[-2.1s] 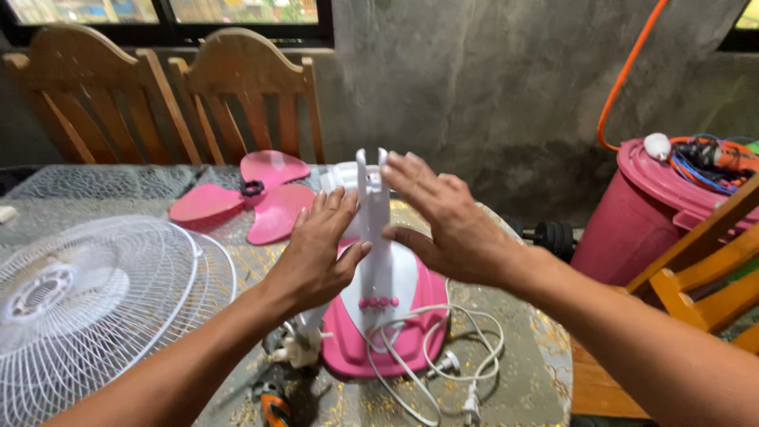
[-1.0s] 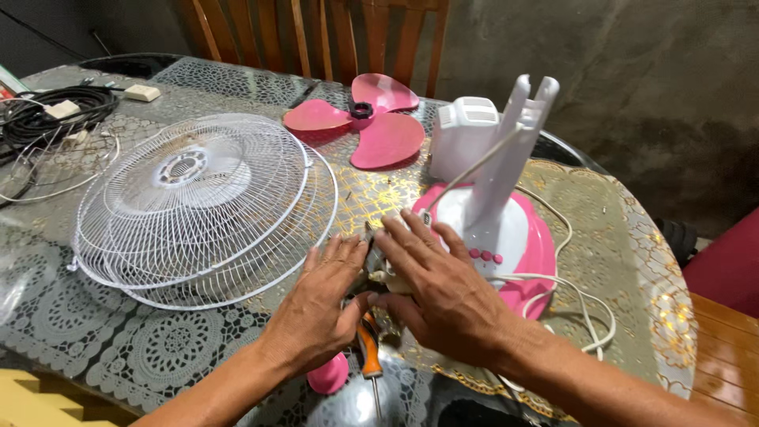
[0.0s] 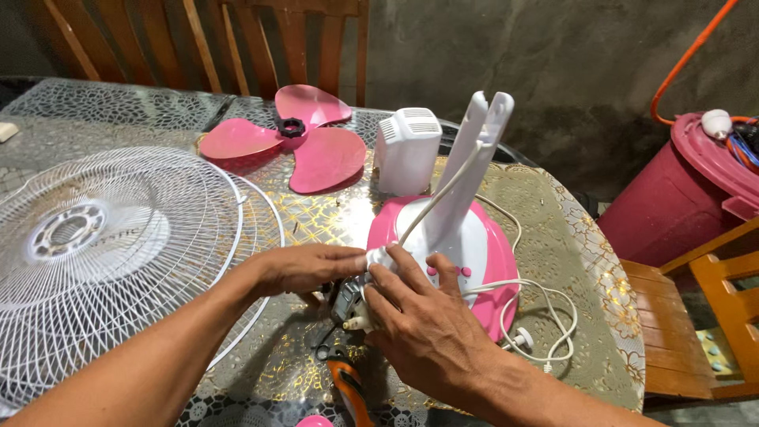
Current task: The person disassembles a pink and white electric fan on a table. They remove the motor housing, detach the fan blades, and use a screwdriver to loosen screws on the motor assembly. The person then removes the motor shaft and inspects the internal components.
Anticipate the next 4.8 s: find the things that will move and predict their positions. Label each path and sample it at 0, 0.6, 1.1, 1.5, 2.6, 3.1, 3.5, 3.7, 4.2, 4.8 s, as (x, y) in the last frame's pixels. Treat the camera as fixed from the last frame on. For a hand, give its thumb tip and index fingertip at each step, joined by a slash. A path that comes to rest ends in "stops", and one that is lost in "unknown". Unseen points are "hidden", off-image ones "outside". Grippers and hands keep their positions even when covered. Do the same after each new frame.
pink and white fan stand: (444, 237) (444, 237) (444, 237) (444, 237) (444, 237) (446, 238) (450, 243) (459, 252) (483, 267) (476, 272)
metal fan motor: (347, 299) (370, 300) (360, 296) (335, 250) (351, 250) (383, 261) stops
white plastic neck bracket: (378, 260) (386, 273) (379, 269) (352, 224) (363, 228) (432, 255) stops
white power cord with plug: (536, 318) (536, 318) (536, 318) (536, 318) (536, 318) (514, 337) (517, 342) (521, 351) (537, 366) (517, 378)
left hand: (361, 261)/(370, 259) (373, 339)/(387, 286) (357, 334)/(375, 290) (328, 277)/(346, 241) (345, 279)/(356, 217) (367, 291)/(348, 260) (390, 332)/(370, 310) (394, 330)/(373, 307) (389, 338)/(367, 328) (318, 327)/(308, 305)
right hand: (377, 339)/(372, 293) (411, 382)/(395, 333) (416, 416)/(413, 351) (419, 415)/(416, 358) (447, 328)/(442, 291) (440, 213)/(460, 183) (446, 217)/(465, 195) (453, 226)/(474, 205) (480, 239)/(496, 220) (479, 278)/(512, 285)

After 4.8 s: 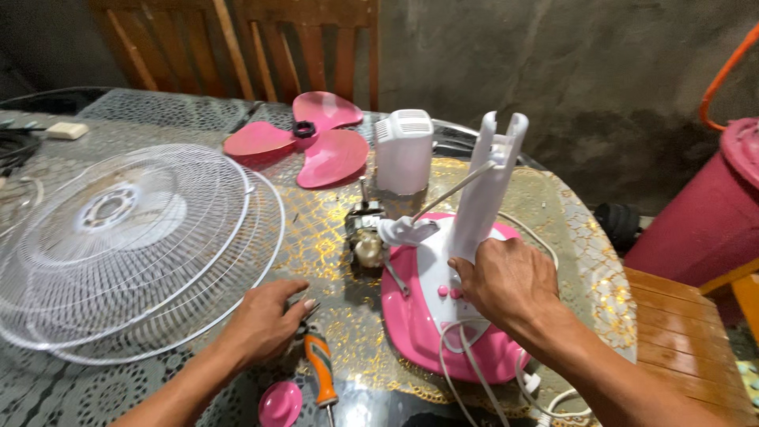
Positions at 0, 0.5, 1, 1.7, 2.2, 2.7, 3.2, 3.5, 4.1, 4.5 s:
small black looped fastener: (307, 318) (300, 324) (360, 219) (581, 99) (554, 125) (550, 123) (543, 97) (539, 110) (530, 122) (543, 124)
white power cord with plug: (504, 374) (531, 341) stops
left hand: (308, 302)/(303, 284) (300, 330)/(297, 318) (349, 235)/(346, 233) (517, 115)/(522, 114) (517, 131)/(508, 117) (499, 126)/(500, 123) (505, 121)/(500, 123) (500, 122)/(491, 133) (464, 149)/(464, 158) (513, 121)/(506, 133)
right hand: (452, 265)/(487, 274) (330, 320)/(331, 286) (360, 241)/(361, 213) (548, 91)/(554, 78) (523, 110)/(512, 107) (524, 104)/(516, 108) (530, 88)/(526, 100) (521, 93)/(517, 99) (510, 105)/(507, 109) (515, 109)/(513, 111)

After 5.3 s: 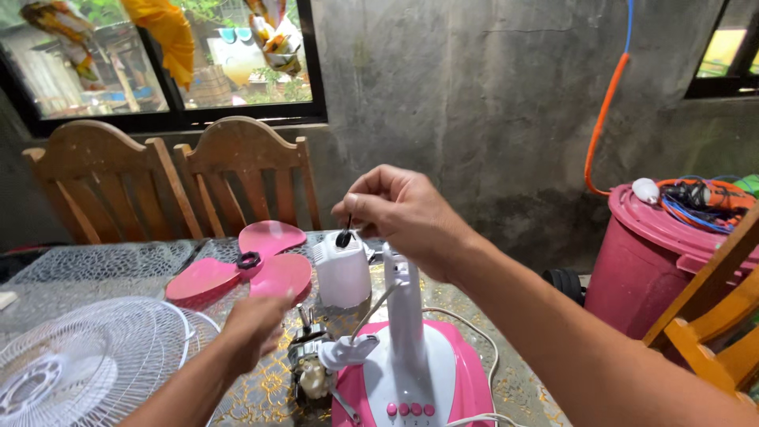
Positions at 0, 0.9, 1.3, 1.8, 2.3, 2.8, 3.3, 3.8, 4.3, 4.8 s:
metal fan motor: (312, 361) (301, 357) (302, 356) (296, 340) (300, 348) (306, 356) (302, 359) (301, 359) (299, 358) (257, 280)
white plastic neck bracket: (347, 351) (347, 351) (347, 351) (337, 342) (352, 352) (350, 352) (349, 355) (349, 352) (351, 351) (318, 315)
small black looped fastener: (344, 235) hidden hidden hidden hidden hidden hidden hidden outside outside
left hand: (292, 290)/(285, 302) (322, 330)/(328, 356) (325, 330)/(333, 356) (334, 348)/(307, 317) (338, 349)/(335, 340) (302, 329)/(293, 351) (326, 336)/(331, 364) (326, 336)/(330, 362) (328, 333)/(334, 357) (297, 281)/(287, 296)
right hand: (348, 198)/(346, 203) outside outside (334, 426)/(340, 420) (338, 417)/(342, 420) (343, 415)/(345, 414) outside/(341, 423) (335, 421)/(343, 414) (330, 408)/(342, 410) (306, 364)/(321, 369)

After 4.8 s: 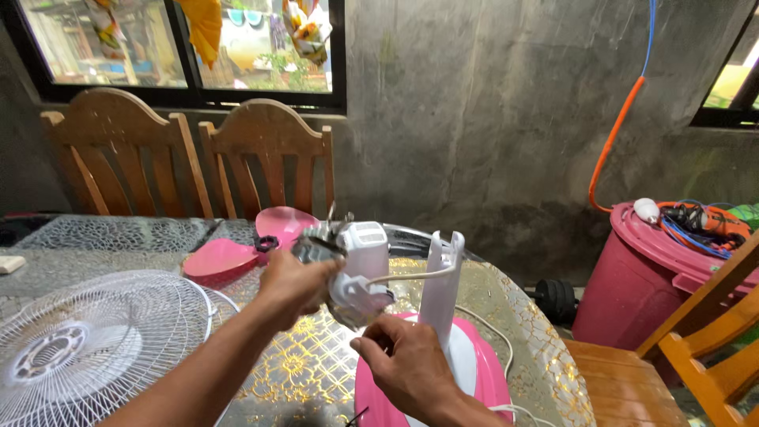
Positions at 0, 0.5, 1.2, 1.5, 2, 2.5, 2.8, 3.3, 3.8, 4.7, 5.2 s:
metal fan motor: (318, 255) (356, 121) (490, 92) (485, 92) (466, 73) (467, 75) (464, 79) (459, 85) (458, 88) (417, 96) (354, 161)
white plastic neck bracket: (358, 297) (374, 205) (458, 180) (451, 178) (450, 198) (455, 226) (455, 226) (456, 226) (454, 230) (449, 196) (424, 186)
left hand: (339, 263)/(327, 276) (377, 160)/(314, 127) (482, 151)/(469, 39) (481, 145)/(473, 43) (470, 126)/(444, 34) (471, 127)/(439, 39) (467, 129)/(437, 44) (465, 135)/(437, 55) (464, 136)/(437, 57) (430, 122)/(394, 84) (361, 151)/(366, 157)
right hand: (354, 340)/(364, 346) (374, 243)/(422, 188) (456, 169)/(432, 156) (467, 172)/(439, 159) (455, 219)/(442, 185) (460, 252)/(449, 209) (457, 254)/(447, 209) (458, 254)/(450, 209) (457, 258)/(444, 205) (452, 226)/(433, 179) (432, 199)/(410, 184)

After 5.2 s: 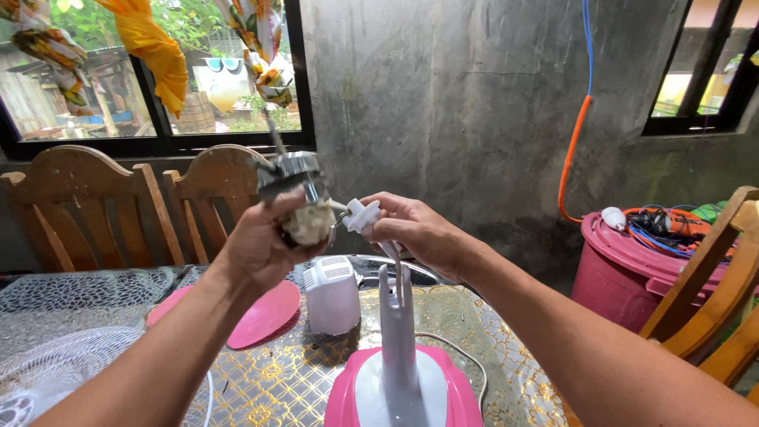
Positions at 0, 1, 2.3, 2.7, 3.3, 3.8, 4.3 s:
metal fan motor: (296, 199) (297, 293) (287, 331) (285, 337) (281, 338) (285, 343) (286, 348)
white plastic neck bracket: (364, 218) (338, 262) (335, 315) (330, 318) (329, 313) (334, 299) (337, 299)
left hand: (300, 190)/(311, 194) (301, 271)/(314, 282) (293, 302)/(312, 315) (286, 307)/(304, 322) (282, 312)/(295, 325) (289, 314)/(300, 329) (289, 319)/(302, 334)
right hand: (371, 231)/(354, 217) (313, 236)/(331, 259) (336, 387)/(367, 379) (328, 356)/(331, 345) (324, 341)/(327, 348) (326, 305)/(314, 321) (316, 312)/(316, 316)

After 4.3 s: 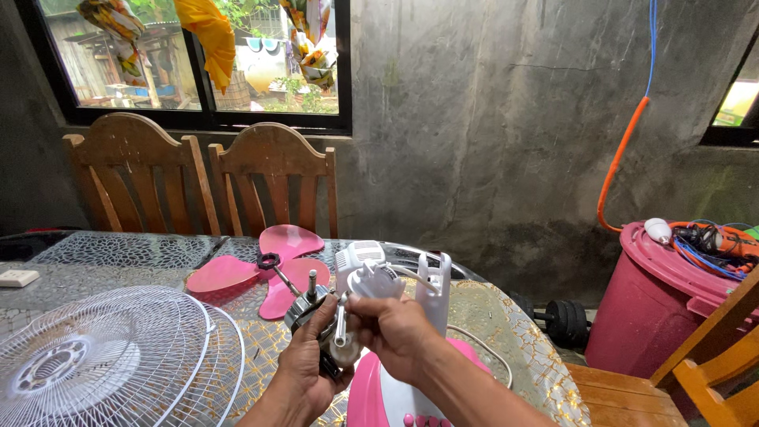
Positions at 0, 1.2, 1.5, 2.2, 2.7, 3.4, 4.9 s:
metal fan motor: (323, 327) (327, 347) (329, 348) (330, 345) (333, 346) (332, 349) (329, 352)
white plastic neck bracket: (375, 285) (385, 299) (385, 298) (385, 302) (384, 304) (373, 317) (372, 310)
left hand: (328, 300)/(337, 316) (339, 317)/(323, 355) (335, 318)/(342, 340) (336, 312)/(344, 341) (343, 320)/(352, 343) (344, 333)/(355, 340) (332, 341)/(345, 349)
right hand: (354, 296)/(354, 300) (351, 329)/(373, 310) (347, 324)/(364, 311) (347, 329)/(368, 314) (348, 348)/(373, 320) (342, 356)/(366, 325) (383, 409)/(379, 409)

